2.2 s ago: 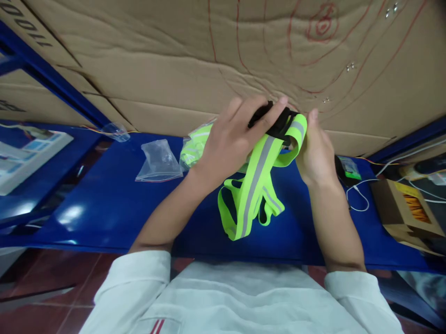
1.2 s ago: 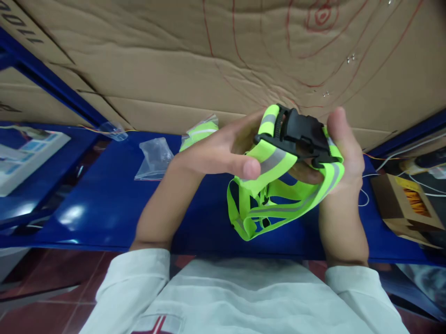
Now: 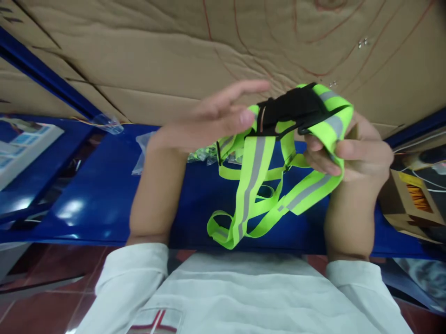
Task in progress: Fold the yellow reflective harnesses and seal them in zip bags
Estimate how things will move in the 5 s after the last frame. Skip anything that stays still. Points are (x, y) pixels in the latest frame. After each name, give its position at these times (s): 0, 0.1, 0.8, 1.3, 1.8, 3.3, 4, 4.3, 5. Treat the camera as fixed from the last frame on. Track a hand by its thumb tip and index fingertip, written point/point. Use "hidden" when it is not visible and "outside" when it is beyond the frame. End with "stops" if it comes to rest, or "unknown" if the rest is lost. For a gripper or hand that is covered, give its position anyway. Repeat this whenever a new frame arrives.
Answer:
yellow reflective harness: (272, 153) (268, 159) (273, 153) (262, 160) (262, 163) (287, 145) (284, 133) (280, 147) (265, 154)
left hand: (258, 123)/(279, 86) (266, 147)/(289, 101) (276, 116)/(293, 80) (267, 132)/(286, 87) (264, 125)/(287, 94) unknown
right hand: (342, 146)/(318, 135) (320, 145)/(303, 128) (318, 106)/(294, 127) (304, 131)/(303, 90) (309, 171)/(281, 134) (322, 92)/(310, 97) (313, 129)/(290, 138) (311, 114)/(284, 126) (291, 125)/(271, 131)

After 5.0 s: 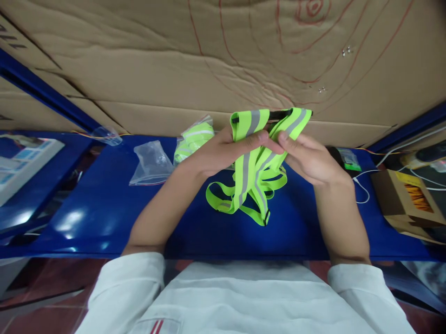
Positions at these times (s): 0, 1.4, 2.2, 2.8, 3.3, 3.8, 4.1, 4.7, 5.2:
yellow reflective harness: (254, 162) (270, 163) (263, 170) (253, 171) (252, 172) (268, 158) (269, 156) (255, 164) (263, 157)
left hand: (273, 133)/(276, 152) (285, 176)/(279, 158) (273, 185)/(272, 177) (268, 182)/(268, 169) (274, 168)/(272, 162) (276, 182)/(281, 170) (276, 181)/(279, 172) (274, 175)/(265, 172) (274, 176)/(274, 171)
right hand: (277, 134)/(260, 139) (300, 113)/(294, 134) (273, 132)/(267, 126) (250, 176)/(255, 120) (259, 146)/(255, 129) (288, 121)/(280, 126) (293, 117)/(286, 125) (259, 156)/(251, 131) (272, 137)/(270, 125)

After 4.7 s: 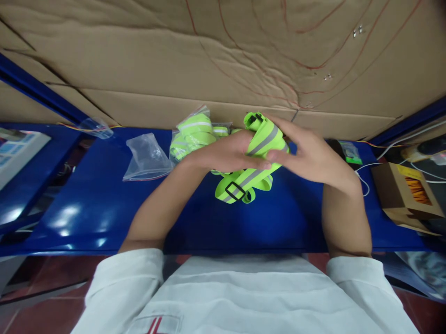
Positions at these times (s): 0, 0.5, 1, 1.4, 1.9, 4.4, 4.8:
yellow reflective harness: (256, 158) (264, 151) (271, 148) (261, 153) (255, 163) (257, 153) (267, 160)
left hand: (276, 170)/(267, 167) (276, 171)/(275, 165) (276, 173)/(279, 162) (271, 168)/(272, 161) (271, 171)/(261, 166) (264, 156)/(279, 146) (277, 176)/(278, 163)
right hand: (261, 150)/(252, 122) (275, 129)/(273, 115) (293, 107)/(275, 120) (276, 117)/(275, 111) (249, 156)/(249, 122) (253, 155)/(250, 107) (259, 151)/(265, 101)

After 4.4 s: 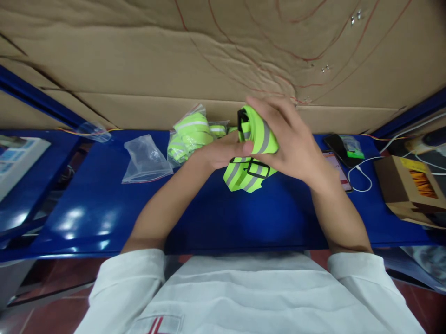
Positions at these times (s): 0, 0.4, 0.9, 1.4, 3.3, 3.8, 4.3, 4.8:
yellow reflective harness: (252, 150) (264, 157) (269, 161) (275, 163) (250, 166) (254, 186) (266, 199) (252, 164)
left hand: (258, 153)/(276, 142) (275, 173)/(275, 160) (279, 173)/(277, 167) (286, 193)/(302, 185) (260, 192)/(268, 181) (262, 209)/(256, 187) (251, 225)/(263, 216) (260, 190)/(265, 189)
right hand: (249, 153)/(243, 102) (256, 147)/(260, 96) (278, 123)/(259, 114) (278, 131)/(272, 104) (248, 221)/(222, 133) (259, 252)/(221, 152) (269, 243)/(237, 178) (263, 201)/(243, 104)

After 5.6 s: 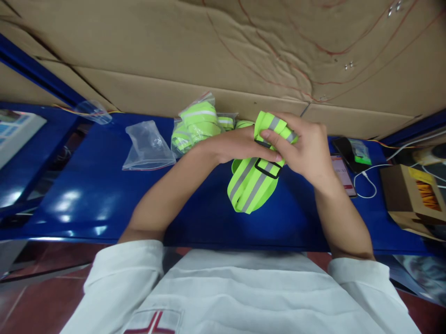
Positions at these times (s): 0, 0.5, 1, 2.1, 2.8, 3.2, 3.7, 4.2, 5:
yellow reflective harness: (263, 162) (285, 138) (312, 116) (309, 125) (330, 119) (305, 126) (300, 133) (300, 134) (292, 137)
left hand: (281, 161)/(281, 155) (289, 171)/(295, 160) (279, 132)/(284, 132) (284, 154)/(263, 160) (268, 166)/(284, 147) (278, 152)/(303, 88) (290, 176)/(291, 160) (295, 163)/(292, 156) (301, 177)/(309, 164)
right hand: (264, 132)/(262, 116) (287, 112)/(292, 91) (337, 84)/(330, 81) (333, 89)/(325, 81) (382, 61)/(357, 76) (312, 106)/(311, 83) (315, 99)/(310, 88) (319, 91)/(309, 95) (301, 104)/(290, 109)

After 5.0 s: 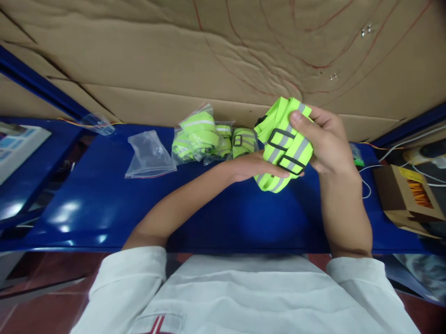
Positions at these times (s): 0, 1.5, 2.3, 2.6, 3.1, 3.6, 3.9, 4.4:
yellow reflective harness: (284, 144) (261, 151) (284, 126) (299, 118) (302, 136) (283, 141) (286, 147) (278, 140)
left hand: (294, 180)/(302, 168) (270, 176)/(264, 182) (272, 159)/(260, 150) (277, 148)/(271, 136) (282, 182)/(268, 167) (275, 181)/(270, 160) (270, 183)/(274, 165) (282, 171)/(277, 156)
right hand: (289, 116)/(281, 119) (250, 159)/(253, 129) (292, 119)/(290, 113) (309, 115)/(307, 100) (311, 130)/(301, 118) (295, 118)/(269, 128) (289, 144)/(284, 126) (297, 116)/(284, 114)

